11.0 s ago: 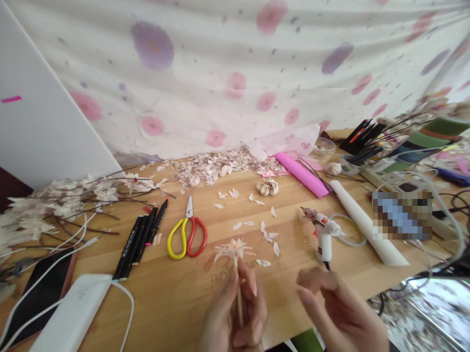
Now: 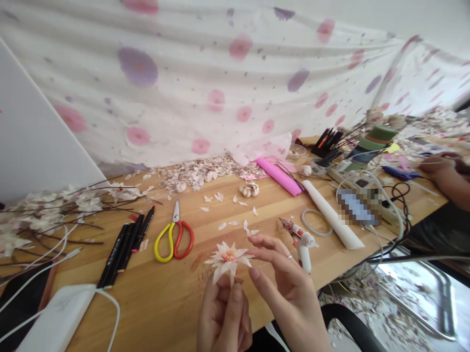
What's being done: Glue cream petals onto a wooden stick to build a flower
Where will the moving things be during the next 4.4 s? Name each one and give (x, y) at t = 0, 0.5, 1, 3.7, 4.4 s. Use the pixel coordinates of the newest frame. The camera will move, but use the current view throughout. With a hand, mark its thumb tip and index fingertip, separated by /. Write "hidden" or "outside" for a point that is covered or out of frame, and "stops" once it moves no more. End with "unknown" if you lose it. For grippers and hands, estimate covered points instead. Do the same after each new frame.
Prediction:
cream petal flower on wooden stick: (229, 264) (232, 261) (234, 258) (213, 249) (218, 252)
right hand: (249, 265)/(244, 257) (253, 257)/(246, 260) (250, 255)/(247, 255) (348, 250)/(349, 245) (293, 234)/(295, 239)

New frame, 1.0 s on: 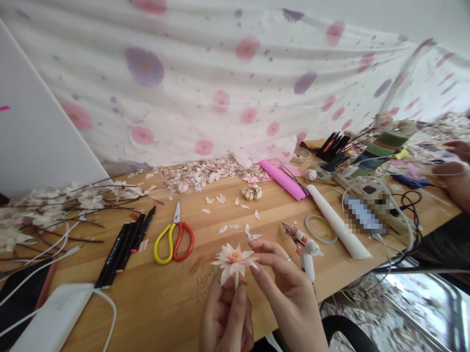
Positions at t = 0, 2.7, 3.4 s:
cream petal flower on wooden stick: (235, 265) (213, 254) (218, 258)
left hand: (248, 281)/(240, 285) (216, 267)/(224, 283) (216, 275)/(235, 288)
right hand: (252, 263)/(248, 263) (355, 261)/(356, 255) (296, 241)/(298, 246)

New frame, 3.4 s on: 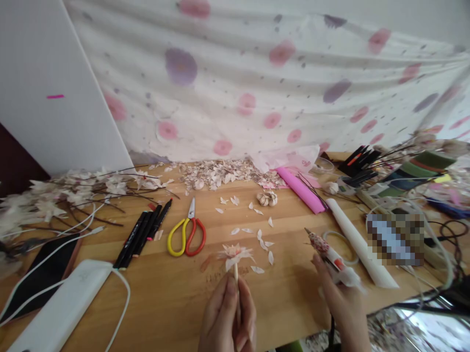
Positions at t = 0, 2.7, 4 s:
cream petal flower on wooden stick: (236, 260) (214, 275) (250, 263)
white patterned hot glue gun: (332, 260) hidden (337, 334)
left hand: (235, 277)/(250, 294) (199, 288)/(218, 268) (253, 292)/(255, 298)

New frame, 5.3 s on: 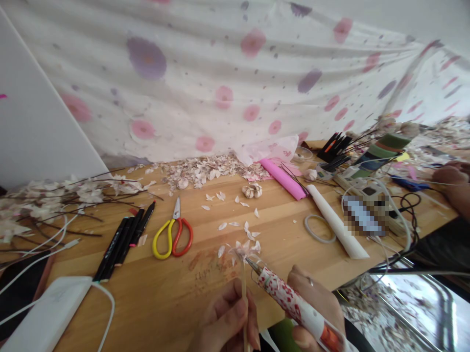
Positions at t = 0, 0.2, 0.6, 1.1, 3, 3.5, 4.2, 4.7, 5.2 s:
cream petal flower on wooden stick: (243, 266) (242, 265) (240, 265) (237, 264) (193, 245) (190, 247) (188, 245) (194, 244) (196, 243)
white patterned hot glue gun: (295, 305) (294, 303) (290, 304) (285, 301) (307, 238) stops
left hand: (242, 300)/(251, 307) (241, 299)/(249, 306) (238, 300)/(246, 304) (233, 296)/(241, 302) (193, 266)/(193, 264) (191, 268)/(190, 266) (190, 269)/(189, 265) (195, 268)/(195, 266) (196, 268)/(199, 266)
right hand: (298, 347)/(297, 318) (296, 349)/(300, 319) (294, 346)/(289, 312) (280, 291)/(288, 311) unknown

